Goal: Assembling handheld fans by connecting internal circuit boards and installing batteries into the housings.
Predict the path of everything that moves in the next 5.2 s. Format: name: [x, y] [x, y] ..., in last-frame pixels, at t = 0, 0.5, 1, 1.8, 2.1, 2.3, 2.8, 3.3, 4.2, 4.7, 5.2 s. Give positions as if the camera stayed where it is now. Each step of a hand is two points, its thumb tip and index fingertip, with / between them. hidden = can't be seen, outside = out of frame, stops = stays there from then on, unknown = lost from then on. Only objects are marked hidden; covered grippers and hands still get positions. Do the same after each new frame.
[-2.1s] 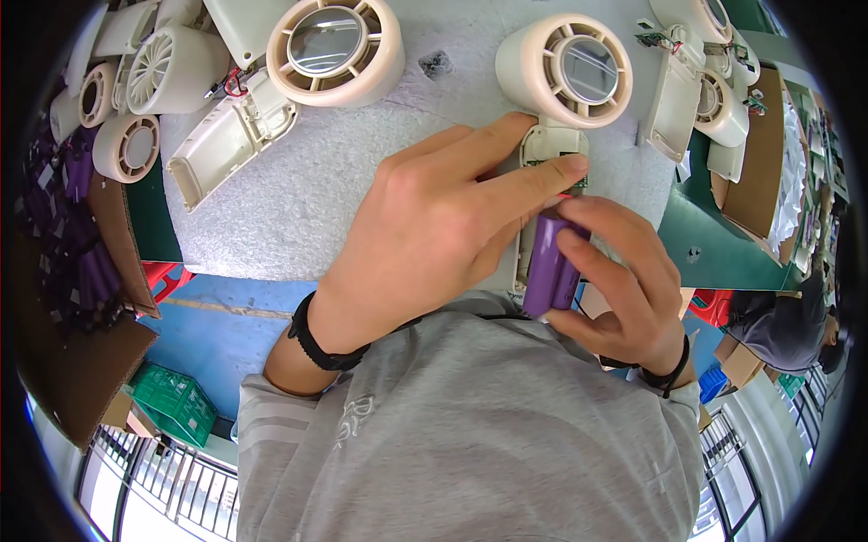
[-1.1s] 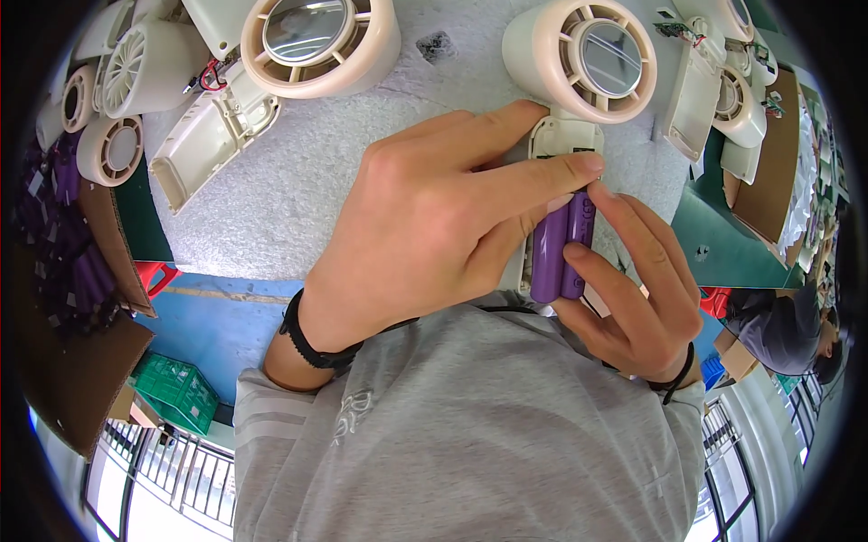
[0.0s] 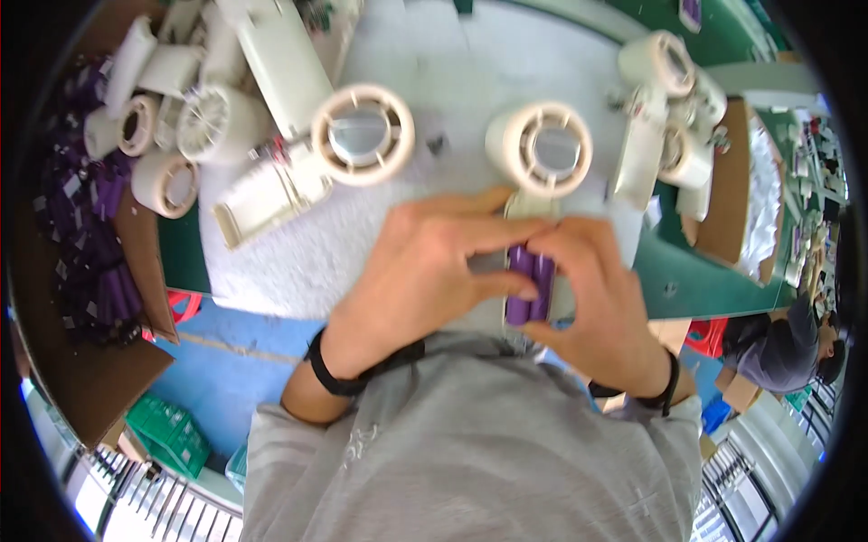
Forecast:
cream handheld fan housing: [533, 201] [523, 202] outside stops
purple battery pack: [529, 283] [514, 311] outside stops
cream handheld fan housing: [275, 47] [275, 47] [275, 47] [318, 7] outside [645, 80] [543, 148] [545, 240] [557, 146] [550, 169] [547, 177]
cream handheld fan housing: [312, 165] [312, 165] [312, 165] [312, 165] [312, 165] [312, 165] [312, 165] [342, 162] outside stops
left hand: [514, 291]/[543, 226] [510, 283]/[534, 219] [523, 259]/[543, 192] [532, 246]/[526, 213] [517, 212]/[515, 149] [507, 206]/[501, 132] [522, 220]/[514, 145] [536, 226]/[536, 180] [535, 189]/[528, 165] [525, 155]/[533, 116] [521, 168]/[532, 124]
right hand: [536, 301]/[543, 242] [519, 325]/[522, 262] [585, 171]/[594, 84] outside unknown

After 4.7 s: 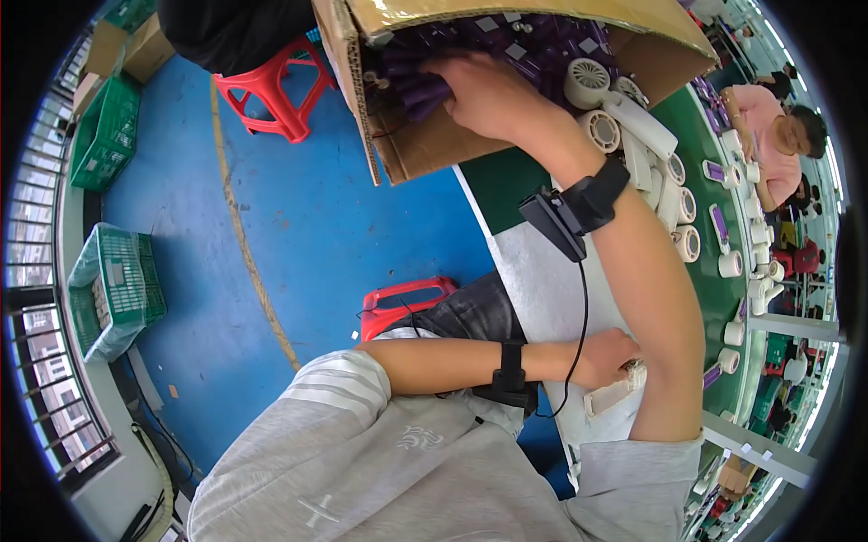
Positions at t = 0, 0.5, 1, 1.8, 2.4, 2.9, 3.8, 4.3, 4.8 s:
purple battery pack: hidden [459, 83] [704, 370] [617, 427] [635, 430] [635, 427] [628, 420] [630, 417] [626, 424]
left hand: [623, 370]/[644, 362] [621, 374]/[644, 365] [611, 386]/[628, 377] [593, 393]/[617, 379] [597, 388]/[625, 384] [598, 401]/[616, 387] [601, 396]/[618, 386] [604, 391]/[618, 384] [605, 389]/[615, 383]
right hand: [455, 99]/[427, 64] [475, 111]/[467, 79] [695, 401]/[697, 338] [599, 400]/[618, 405] [608, 412]/[625, 408] [615, 411]/[622, 400] [607, 403]/[615, 392] stops

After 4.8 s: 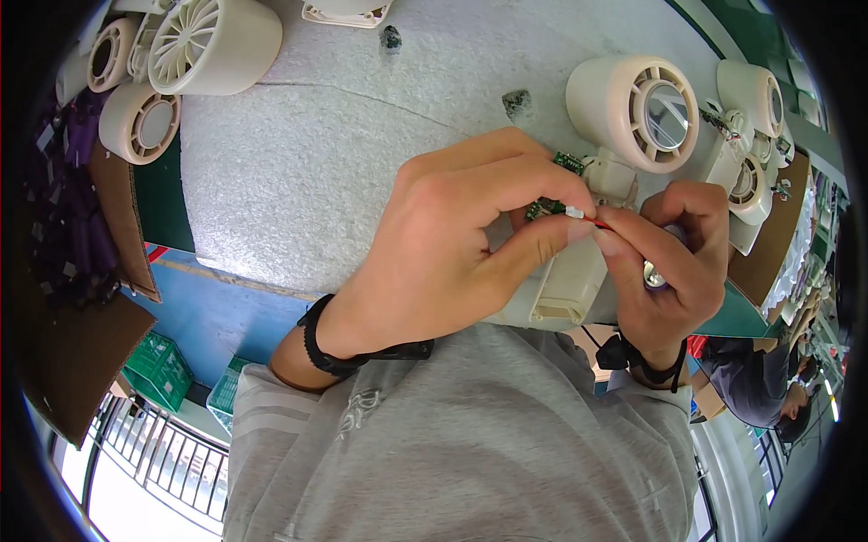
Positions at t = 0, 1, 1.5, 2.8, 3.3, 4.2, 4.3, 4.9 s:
purple battery pack: [658, 268] [646, 265] [651, 261] [655, 264] [651, 253] [646, 253] [654, 245] [656, 265]
left hand: [560, 230]/[572, 209] [563, 234]/[579, 204] [535, 235]/[582, 174] [539, 224]/[603, 174] [548, 215]/[595, 179] [542, 218]/[588, 191] [553, 217]/[598, 185] [558, 225]/[610, 185]
right hand: [596, 236]/[608, 207] [591, 226]/[609, 223] [586, 234]/[608, 227] [584, 239]/[608, 219] [591, 219]/[623, 177] [595, 213]/[613, 176] [598, 214]/[615, 178] [607, 227]/[621, 203]

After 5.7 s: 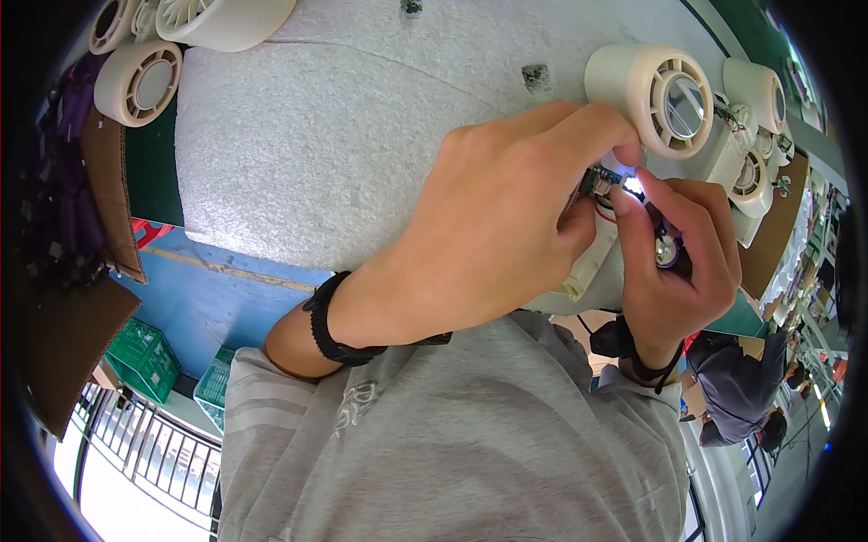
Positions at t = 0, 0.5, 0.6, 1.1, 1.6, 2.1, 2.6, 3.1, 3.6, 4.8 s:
cream handheld fan housing: [631, 146] [624, 157] [620, 158] [616, 157] [617, 155] [617, 158] [633, 174] [637, 168] [632, 161] [624, 167]
purple battery pack: [669, 248] [683, 229] [678, 227] [657, 272] [639, 239] [635, 239] [639, 243] [629, 231] [649, 239] [627, 335]
white tape backing paper: hidden hidden hidden [652, 281] [649, 238] [648, 237] [643, 238] hidden hidden hidden
left hand: [573, 194]/[610, 160] [567, 189]/[632, 183] [563, 188]/[630, 189] [561, 198]/[620, 184] [554, 188]/[612, 175] [555, 191]/[613, 177] [560, 193]/[611, 176] [559, 187]/[606, 169] [560, 186]/[608, 166] [558, 208]/[610, 177]
right hand: [616, 196]/[638, 174] [623, 188]/[653, 165] [618, 192]/[650, 162] [635, 281]/[653, 200] [651, 254]/[666, 239] [642, 253]/[651, 247] [639, 259]/[650, 253] [629, 242]/[639, 233] [782, 290]/[798, 279] [591, 389]/[595, 277]

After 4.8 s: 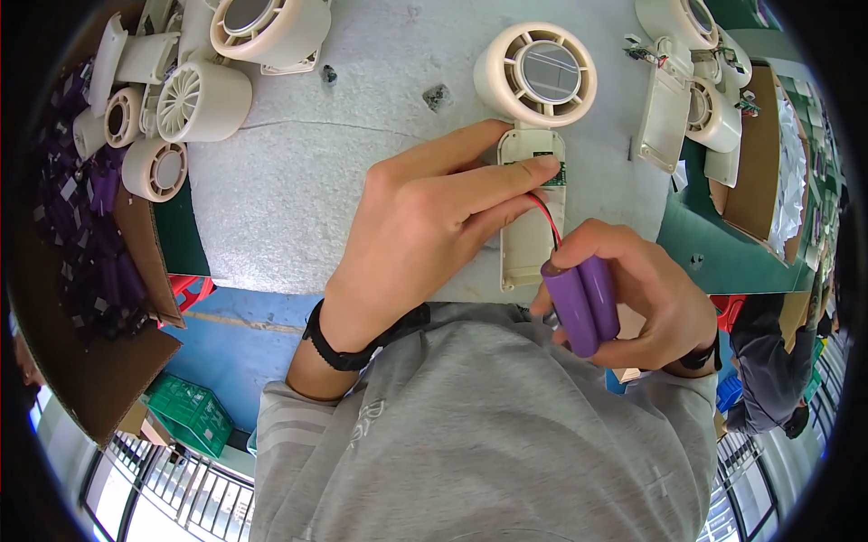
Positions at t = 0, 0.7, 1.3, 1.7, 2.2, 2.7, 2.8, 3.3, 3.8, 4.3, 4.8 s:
cream handheld fan housing: [533, 144] [522, 146] [512, 151] [503, 142] [505, 143] [511, 141] [516, 138] [512, 146] hidden hidden hidden
cream handheld fan housing: [275, 27] [275, 27] [275, 27] [275, 27] [275, 27] [275, 27] [275, 27] [275, 27] [275, 27] [288, 21] [498, 80]
purple battery pack: [582, 302] [535, 266] [535, 254] [528, 239] [529, 238] [527, 228] [531, 228] [522, 255] hidden hidden hidden
left hand: [508, 203]/[540, 159] [516, 200]/[549, 161] [520, 201]/[542, 163] [514, 201]/[537, 164] [519, 202]/[544, 165] [515, 235]/[546, 167] [522, 238]/[550, 165] [518, 235]/[540, 165] [506, 176]/[515, 112] [516, 180]/[521, 164] [466, 101]/[444, 56]
right hand: [585, 372]/[545, 255] [551, 307]/[540, 239] [546, 296]/[566, 250] [542, 291]/[567, 248] [555, 281]/[575, 256] [545, 272]/[564, 212] [548, 271]/[569, 198] [538, 286]/[540, 211] [565, 175]/[566, 79] [293, 26]/outside [591, 51]/[539, 13]

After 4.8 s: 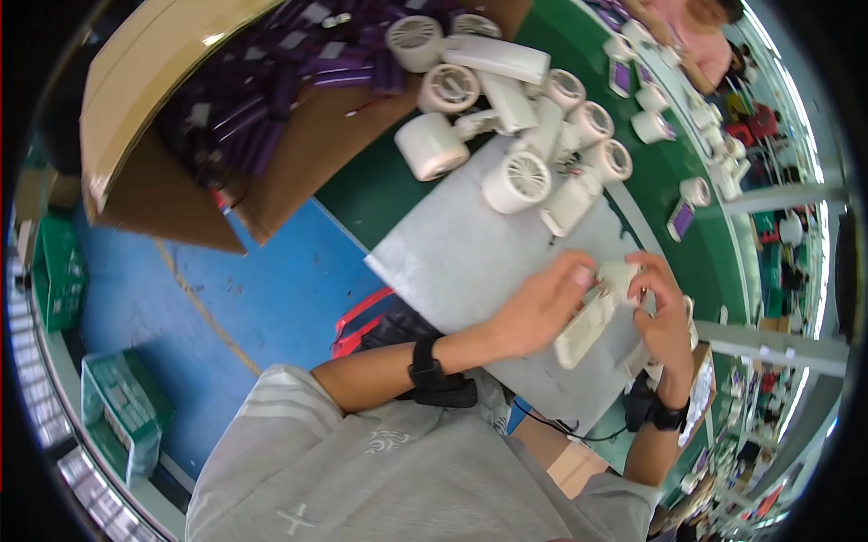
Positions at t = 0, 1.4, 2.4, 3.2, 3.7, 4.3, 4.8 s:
cream handheld fan housing: [602, 304] [593, 319] [574, 313] [576, 317] stops
purple battery pack: hidden [408, 53] [640, 364] [582, 367] [580, 368] [614, 362] [612, 355]
left hand: [588, 304]/[589, 277] [583, 324]/[587, 308] [548, 334]/[564, 315] [541, 337]/[573, 325] [550, 342]/[580, 338] [558, 347]/[566, 332] [574, 340]/[571, 331]
right hand: [636, 312]/[635, 290] [408, 56]/outside [603, 367]/[626, 341] [568, 346]/[587, 348] [569, 348]/[586, 348] [583, 352]/[593, 344] [571, 349]/[587, 332]

